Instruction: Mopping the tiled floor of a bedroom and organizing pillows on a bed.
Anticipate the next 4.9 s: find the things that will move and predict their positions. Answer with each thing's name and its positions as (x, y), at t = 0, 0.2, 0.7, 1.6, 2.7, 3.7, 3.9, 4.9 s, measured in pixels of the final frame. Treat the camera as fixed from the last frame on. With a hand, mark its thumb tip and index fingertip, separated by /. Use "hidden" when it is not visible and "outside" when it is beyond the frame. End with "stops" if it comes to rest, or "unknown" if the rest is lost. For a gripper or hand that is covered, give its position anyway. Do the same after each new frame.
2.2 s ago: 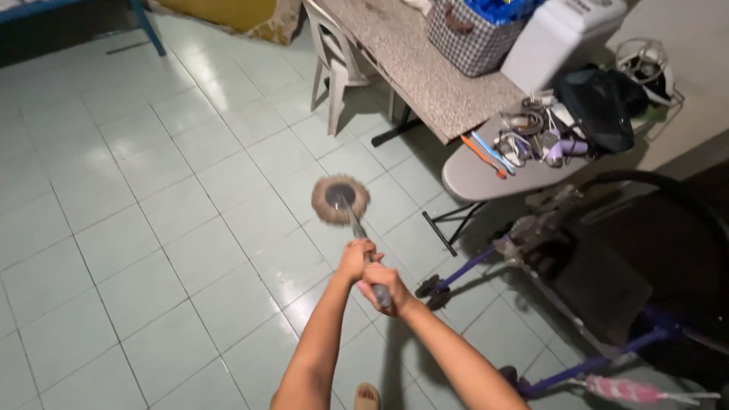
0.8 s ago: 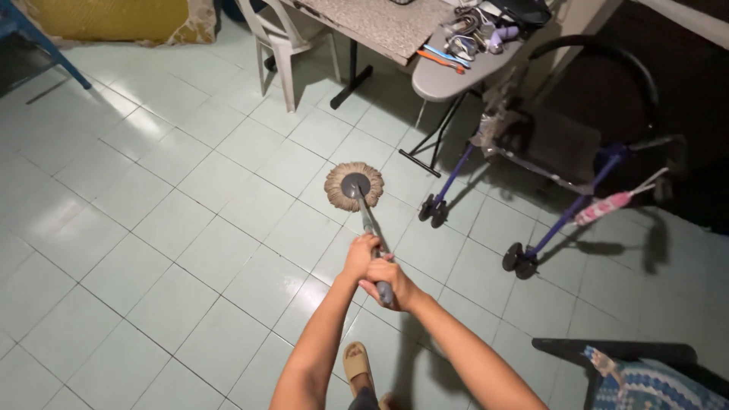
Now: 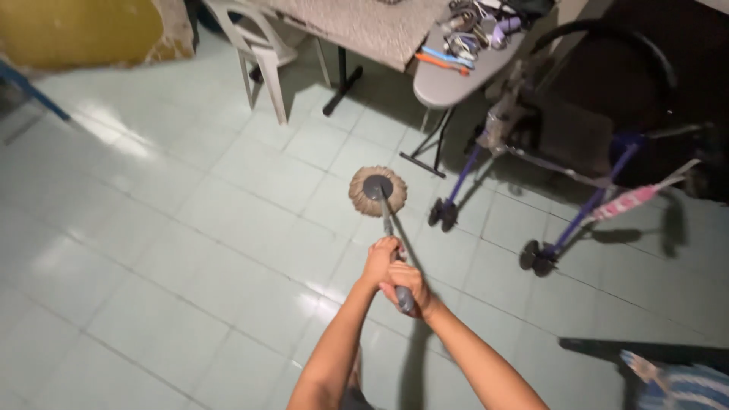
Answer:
spin mop with grey handle: (384, 210) (380, 176) (356, 155) (369, 91) (309, 76) (316, 118) (313, 125) (289, 153)
left hand: (403, 257)/(399, 255) (395, 237)/(398, 217) (391, 205)/(388, 200) (414, 131)/(404, 130) (349, 122)/(347, 116) (369, 138)/(363, 139) (362, 147)/(357, 152) (349, 178)/(343, 180)
right hand: (381, 281)/(393, 286) (379, 236)/(385, 239) (356, 197)/(365, 202) (397, 114)/(411, 110) (325, 108)/(336, 110) (353, 120)/(363, 122) (352, 143)/(361, 145) (346, 187)/(354, 183)

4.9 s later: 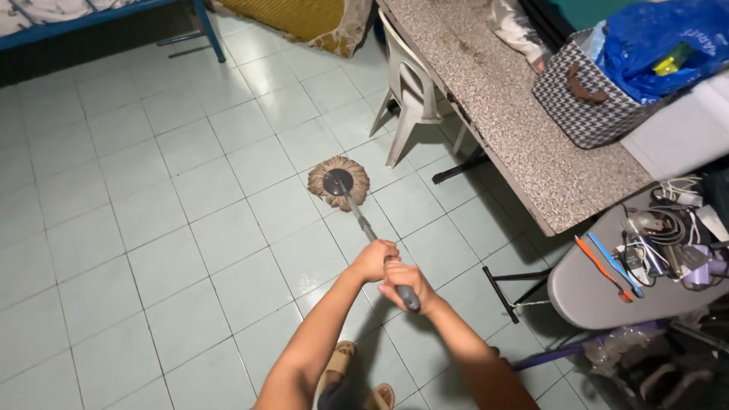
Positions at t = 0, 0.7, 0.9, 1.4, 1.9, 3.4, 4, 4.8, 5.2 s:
spin mop with grey handle: (353, 206) (313, 123) (296, 84) (280, 81) (289, 55) (295, 2) outside outside outside
left hand: (397, 266)/(391, 263) (357, 172)/(354, 171) (332, 145)/(328, 143) (319, 125)/(320, 120) (311, 112)/(314, 106) (298, 54)/(302, 51) (284, 31)/(280, 27) (250, 34)/(249, 32) (204, 22)/(205, 20)
right hand: (380, 286)/(391, 289) (332, 168)/(341, 175) (301, 141)/(310, 145) (278, 90)/(283, 94) (274, 78)/(282, 82) (268, 23)/(273, 27) outside (206, 1)/(217, 2) outside

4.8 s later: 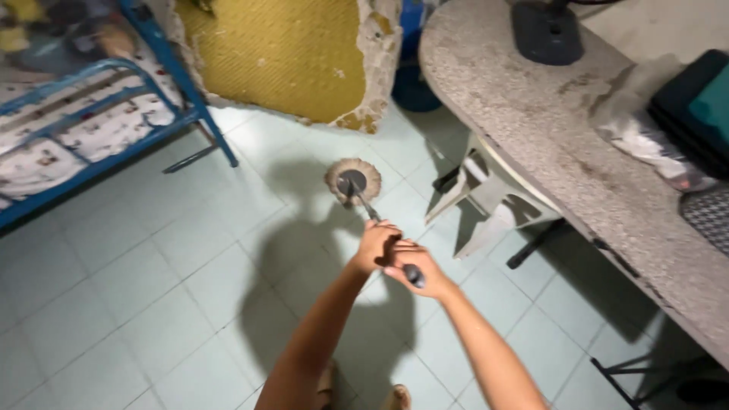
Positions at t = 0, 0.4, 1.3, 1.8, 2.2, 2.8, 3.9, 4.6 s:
spin mop with grey handle: (364, 203) (299, 237) (234, 252) (194, 229) (169, 229) (159, 253) (20, 302) (18, 307)
left hand: (402, 250)/(396, 245) (354, 272)/(350, 265) (314, 270)/(307, 275) (272, 250)/(269, 254) (247, 264)/(238, 265) (233, 269)/(220, 278) (134, 301)/(124, 302) (122, 300)/(114, 310)
right hand: (384, 271)/(404, 270) (311, 279)/(330, 290) (259, 311)/(285, 312) (225, 284)/(238, 286) (195, 312)/(210, 300) (184, 323)/(199, 315) (57, 359)/(81, 337) (81, 358)/(90, 337)

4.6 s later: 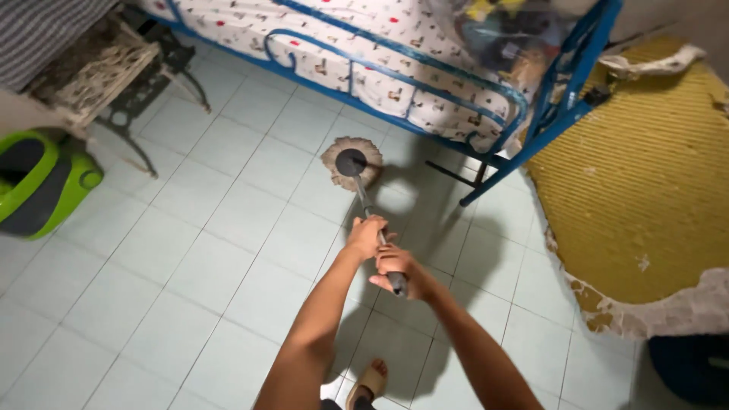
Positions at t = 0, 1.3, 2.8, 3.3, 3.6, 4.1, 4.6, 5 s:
spin mop with grey handle: (362, 194) (226, 235) (169, 234) (114, 251) (85, 258) (121, 228) (94, 246) (18, 269)
left hand: (393, 238)/(382, 238) (287, 262)/(278, 270) (256, 263)/(248, 262) (177, 272)/(166, 256) (172, 290)/(129, 269) (213, 231)/(208, 228) (186, 254)/(181, 252) (132, 286)/(117, 266)
right hand: (370, 282)/(387, 276) (221, 304)/(245, 304) (223, 288)/(240, 278) (146, 300)/(150, 288) (129, 296)/(133, 283) (144, 254)/(156, 239) (137, 280)/(151, 272) (78, 304)/(80, 292)

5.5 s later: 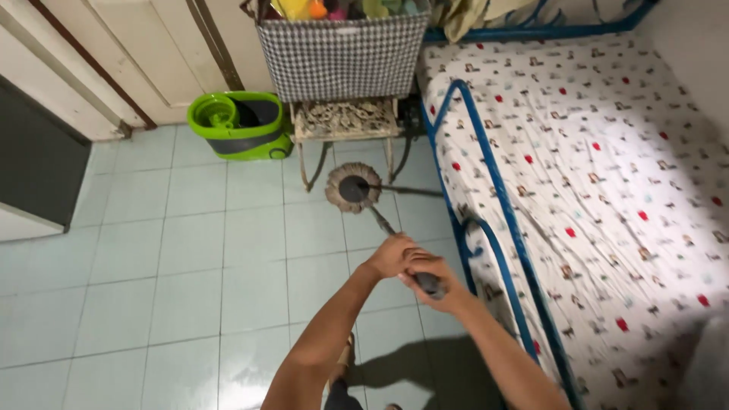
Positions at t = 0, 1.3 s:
spin mop with grey handle: (375, 212) (435, 263)
left hand: (416, 259)/(418, 255) (466, 288)/(452, 297)
right hand: (401, 278)/(411, 277) (449, 336)/(467, 331)

